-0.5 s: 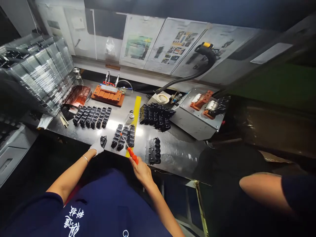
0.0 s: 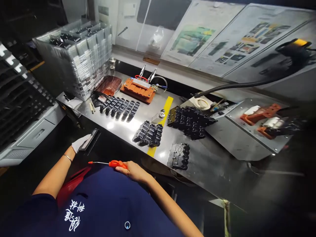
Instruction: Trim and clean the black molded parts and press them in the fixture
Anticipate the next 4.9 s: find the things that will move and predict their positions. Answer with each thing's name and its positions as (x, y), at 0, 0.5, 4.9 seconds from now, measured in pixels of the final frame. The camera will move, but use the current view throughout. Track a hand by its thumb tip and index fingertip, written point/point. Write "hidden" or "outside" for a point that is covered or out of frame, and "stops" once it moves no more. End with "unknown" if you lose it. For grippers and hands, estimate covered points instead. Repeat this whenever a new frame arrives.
orange air blow gun: (116, 164) (109, 153) (112, 153)
black molded part: (106, 139) (83, 145) (138, 126)
black molded part: (133, 111) (133, 111) (81, 144)
right hand: (117, 161)/(122, 166) (108, 155)/(111, 160) (110, 156)/(114, 159)

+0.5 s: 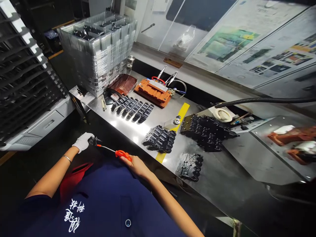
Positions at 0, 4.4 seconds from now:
black molded part: (93, 141) (151, 129)
black molded part: (146, 113) (91, 140)
left hand: (93, 142)/(94, 137) (94, 133)/(92, 135)

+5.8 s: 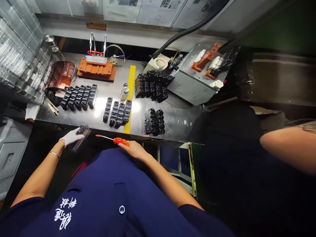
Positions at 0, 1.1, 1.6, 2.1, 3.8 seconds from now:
orange air blow gun: (119, 141) (120, 141) hidden hidden (110, 141)
black molded part: (81, 139) (102, 108) stops
black molded part: (92, 96) (90, 118) (71, 151) (58, 149) (77, 135)
left hand: (84, 136)/(82, 130) (92, 125)/(87, 123) (60, 151)/(66, 153) (54, 153)/(54, 151) (76, 140)/(74, 134)

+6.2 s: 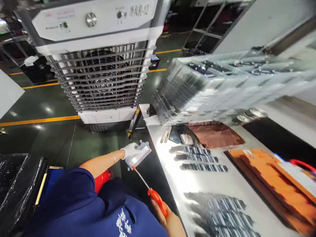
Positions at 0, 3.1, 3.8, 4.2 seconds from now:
orange air blow gun: (156, 199) outside (177, 210) (154, 187)
black molded part: (139, 155) (210, 189) stops
black molded part: (203, 167) (203, 175) (148, 160) (132, 148)
left hand: (143, 151)/(140, 151) (195, 183)/(198, 172) (156, 159)/(154, 158) (138, 145)/(136, 150)
right hand: (154, 200)/(152, 202) outside (172, 209)/(170, 217) (155, 186)/(156, 198)

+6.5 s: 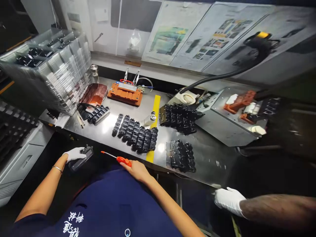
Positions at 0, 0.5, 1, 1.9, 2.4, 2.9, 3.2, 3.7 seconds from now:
orange air blow gun: (122, 161) (143, 161) (132, 161) (92, 165) (94, 167) (92, 170) (99, 161) (114, 163)
black molded part: (81, 159) (113, 124) stops
black molded part: (100, 115) (100, 115) (101, 130) (66, 166) (61, 162) (70, 156) (69, 164) (78, 159)
left hand: (85, 153)/(87, 150) (116, 116)/(114, 116) (105, 135)/(100, 130) (67, 165)/(67, 162) (63, 159)/(62, 157) (72, 152)/(70, 151) (73, 160)/(74, 156) (81, 152)/(81, 153)
right hand: (121, 162)/(126, 168) (141, 163)/(142, 169) (131, 163)/(134, 168) (90, 171)/(98, 173) (90, 171)/(98, 174) (89, 173)/(99, 174) (96, 163)/(104, 167) (112, 166)/(121, 172)

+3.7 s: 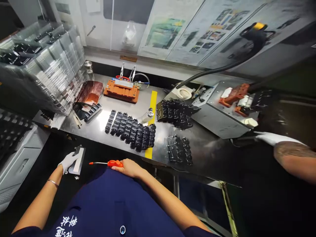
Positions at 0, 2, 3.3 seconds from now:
orange air blow gun: (114, 164) (98, 165) (94, 172)
black molded part: (77, 161) (99, 123) (99, 123)
black molded part: (92, 112) (70, 167) (75, 154)
left hand: (80, 154)/(79, 154) (65, 168)/(68, 165) (72, 151)/(70, 150)
right hand: (112, 167)/(122, 173) (95, 170)/(105, 172) (91, 177)/(103, 176)

